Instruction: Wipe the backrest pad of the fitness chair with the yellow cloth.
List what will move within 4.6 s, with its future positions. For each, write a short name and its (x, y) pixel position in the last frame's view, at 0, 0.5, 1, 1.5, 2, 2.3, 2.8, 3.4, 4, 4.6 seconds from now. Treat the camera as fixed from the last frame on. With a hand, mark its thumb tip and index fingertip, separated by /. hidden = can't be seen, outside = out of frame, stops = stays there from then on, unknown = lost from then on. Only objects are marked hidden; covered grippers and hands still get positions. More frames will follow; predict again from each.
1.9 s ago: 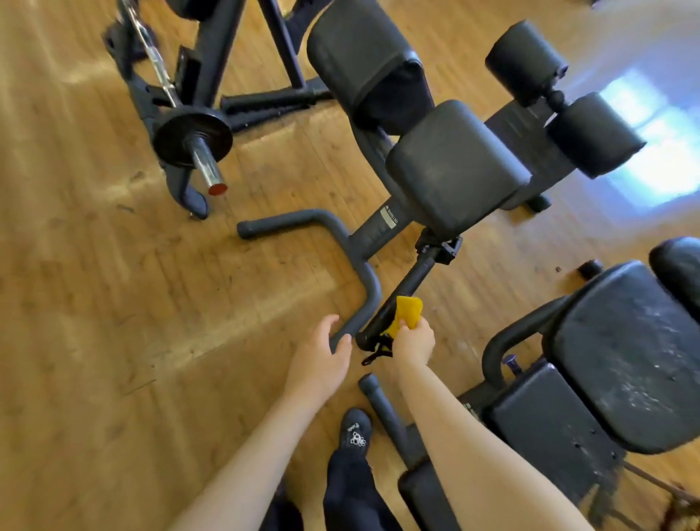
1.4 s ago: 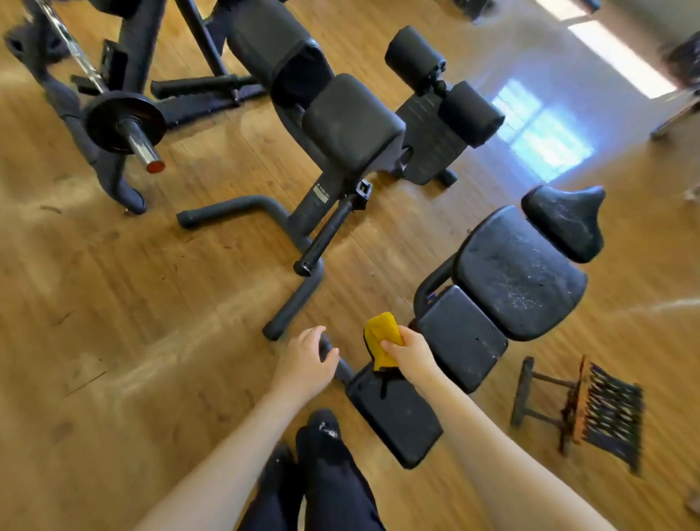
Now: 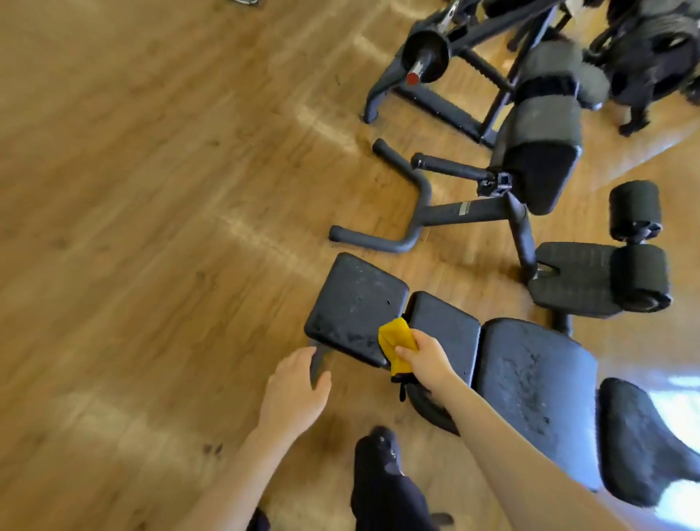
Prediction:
yellow cloth: (396, 344) (401, 288) (388, 294) (378, 342) (397, 289) (372, 344) (383, 288) (371, 319) (361, 340) (381, 281)
left hand: (328, 363)/(317, 336) (380, 349)/(345, 330) (383, 362)/(347, 338) (384, 360)/(347, 336) (382, 359)/(346, 335) (385, 359)/(347, 335) (382, 358)/(341, 334) (384, 358)/(338, 337) stops
right hand: (397, 346)/(396, 334) (413, 293)/(398, 273) (385, 303)/(381, 283) (379, 354)/(365, 339) (405, 295)/(392, 287) (377, 349)/(360, 340) (384, 296)/(376, 283) (380, 324)/(366, 317) (368, 351)/(356, 338) (382, 287)/(376, 274)

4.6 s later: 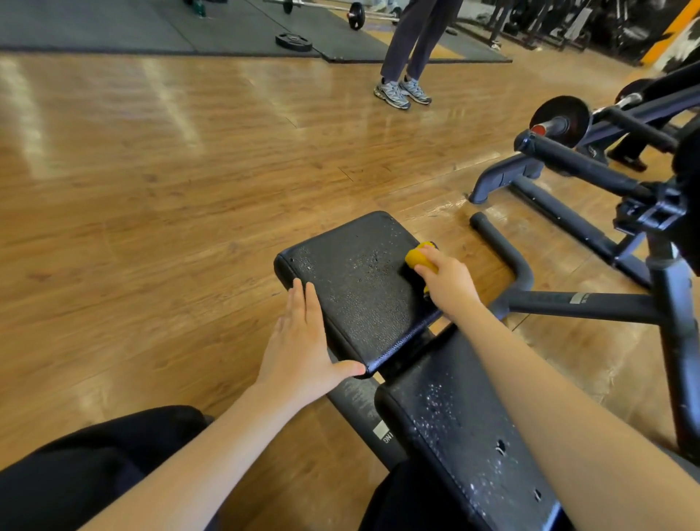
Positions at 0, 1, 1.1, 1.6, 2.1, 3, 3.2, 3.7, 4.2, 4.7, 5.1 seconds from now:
yellow cloth: (420, 258) (328, 290) (327, 296) (321, 260) (382, 224) (297, 252) (319, 266) (332, 300) (326, 268) (357, 290) (357, 275)
left hand: (367, 365)/(308, 276) (367, 364)/(301, 274) (367, 364)/(301, 273) (366, 364)/(299, 275) (365, 362)/(300, 273) (364, 362)/(289, 277) (364, 361)/(291, 275) (363, 361)/(287, 274) (364, 363)/(295, 274) stops
right hand: (418, 265)/(416, 248) (329, 304)/(317, 272) (331, 313)/(314, 285) (327, 268)/(320, 245) (388, 228)/(388, 218) (303, 260)/(286, 240) (329, 269)/(306, 251) (337, 314)/(313, 294) (335, 275)/(315, 256) (353, 305)/(344, 273) (355, 286)/(345, 260)

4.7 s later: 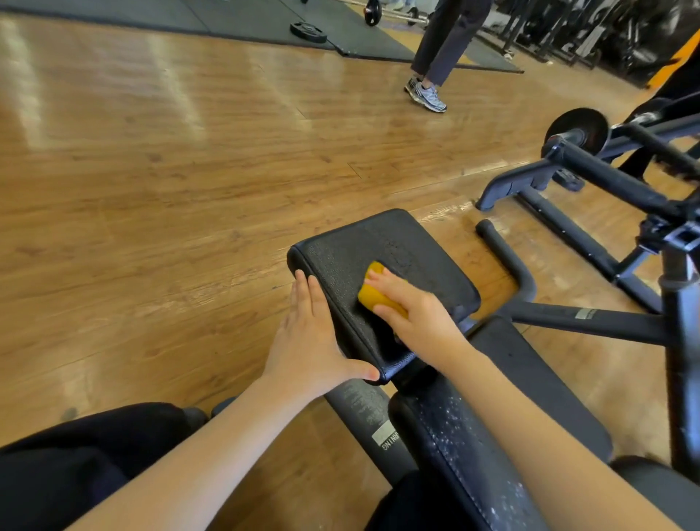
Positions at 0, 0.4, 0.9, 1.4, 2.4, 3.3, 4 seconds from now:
yellow cloth: (376, 290) (376, 275) (375, 253) (387, 260) (396, 237) (403, 242) (459, 273)
right hand: (372, 307)/(364, 272) (373, 286)/(364, 257) (374, 262)/(371, 235) (387, 269)/(380, 242) (397, 243)/(392, 220) (405, 246)/(399, 223) (453, 277)/(458, 256)

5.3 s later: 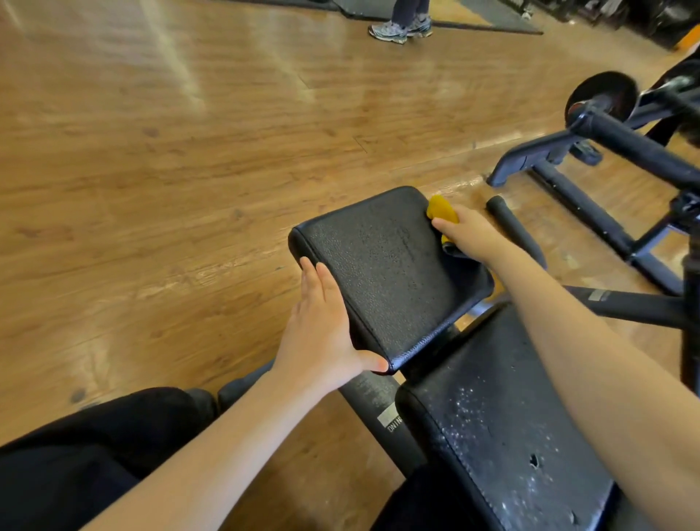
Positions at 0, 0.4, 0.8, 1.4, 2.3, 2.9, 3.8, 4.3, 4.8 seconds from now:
yellow cloth: (442, 214) (461, 234) (417, 192) (340, 197) (304, 218) (329, 284) (341, 293) (429, 273) (420, 245)
left hand: (391, 363)/(322, 255) (393, 362)/(323, 253) (393, 362)/(324, 253) (394, 359)/(321, 252) (393, 357)/(312, 258) (323, 346)/(299, 228) (324, 347)/(312, 233) (366, 343)/(317, 238) (376, 343)/(319, 237)
right hand: (432, 220)/(437, 222) (451, 231)/(458, 243) (411, 181)/(410, 193) (338, 197)/(346, 206) (299, 221)/(301, 222) (320, 310)/(313, 270) (328, 313)/(338, 250) (426, 280)/(434, 246) (415, 252)/(420, 221)

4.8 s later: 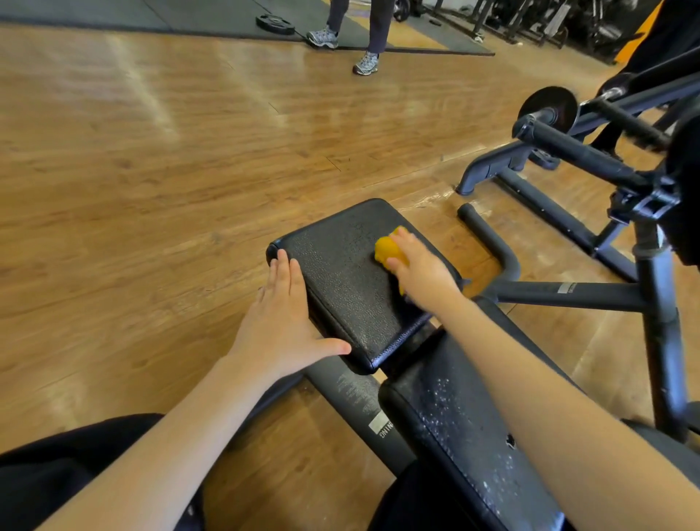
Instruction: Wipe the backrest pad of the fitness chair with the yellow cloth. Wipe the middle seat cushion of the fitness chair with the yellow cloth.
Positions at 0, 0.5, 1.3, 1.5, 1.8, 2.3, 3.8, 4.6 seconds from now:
yellow cloth: (389, 251) (359, 284) (382, 328) (419, 299) (382, 332) (451, 272) (398, 330) (423, 392)
left hand: (354, 344)/(293, 250) (355, 342)/(293, 250) (354, 343)/(295, 249) (351, 344)/(293, 249) (351, 345)/(294, 249) (353, 344)/(294, 250) (392, 482)/(362, 358) (451, 474)/(398, 362)
right hand: (385, 258)/(387, 230) (362, 299)/(349, 262) (390, 352)/(364, 319) (428, 317)/(400, 287) (392, 345)/(361, 327) (445, 285)/(442, 254) (409, 346)/(393, 314) (411, 413)/(398, 366)

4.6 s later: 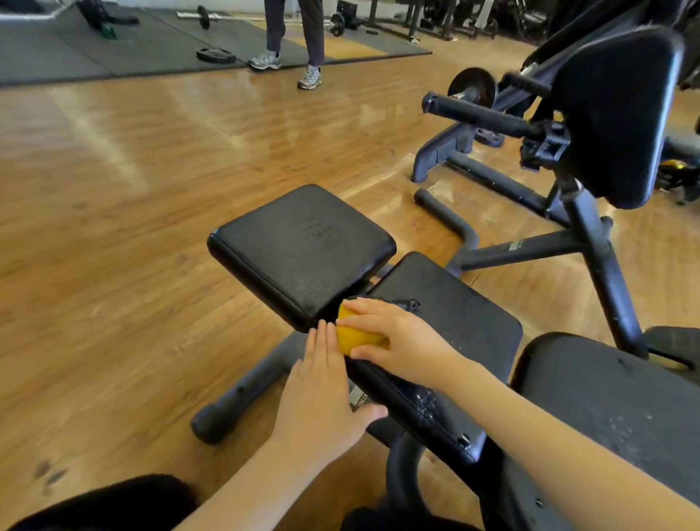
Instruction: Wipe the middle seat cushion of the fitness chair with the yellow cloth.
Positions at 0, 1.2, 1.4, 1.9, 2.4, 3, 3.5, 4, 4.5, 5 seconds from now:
yellow cloth: (354, 330) (359, 333) (354, 338) (422, 266) (368, 342) (433, 285) (394, 364) (451, 286) (417, 359) (450, 305)
left hand: (390, 394)/(331, 309) (378, 400)/(334, 311) (380, 404)/(333, 312) (377, 411)/(335, 317) (379, 413)/(337, 318) (384, 411)/(335, 318) (395, 418)/(348, 318) (389, 419)/(357, 320) (389, 428)/(357, 322) (398, 426)/(356, 322)
right hand: (346, 348)/(331, 313) (362, 349)/(340, 321) (366, 348)/(340, 324) (426, 275)/(417, 257) (381, 353)/(355, 325) (426, 295)/(425, 270) (403, 379)/(377, 352) (456, 294)/(445, 275) (426, 372)/(403, 345) (447, 315)/(440, 291)

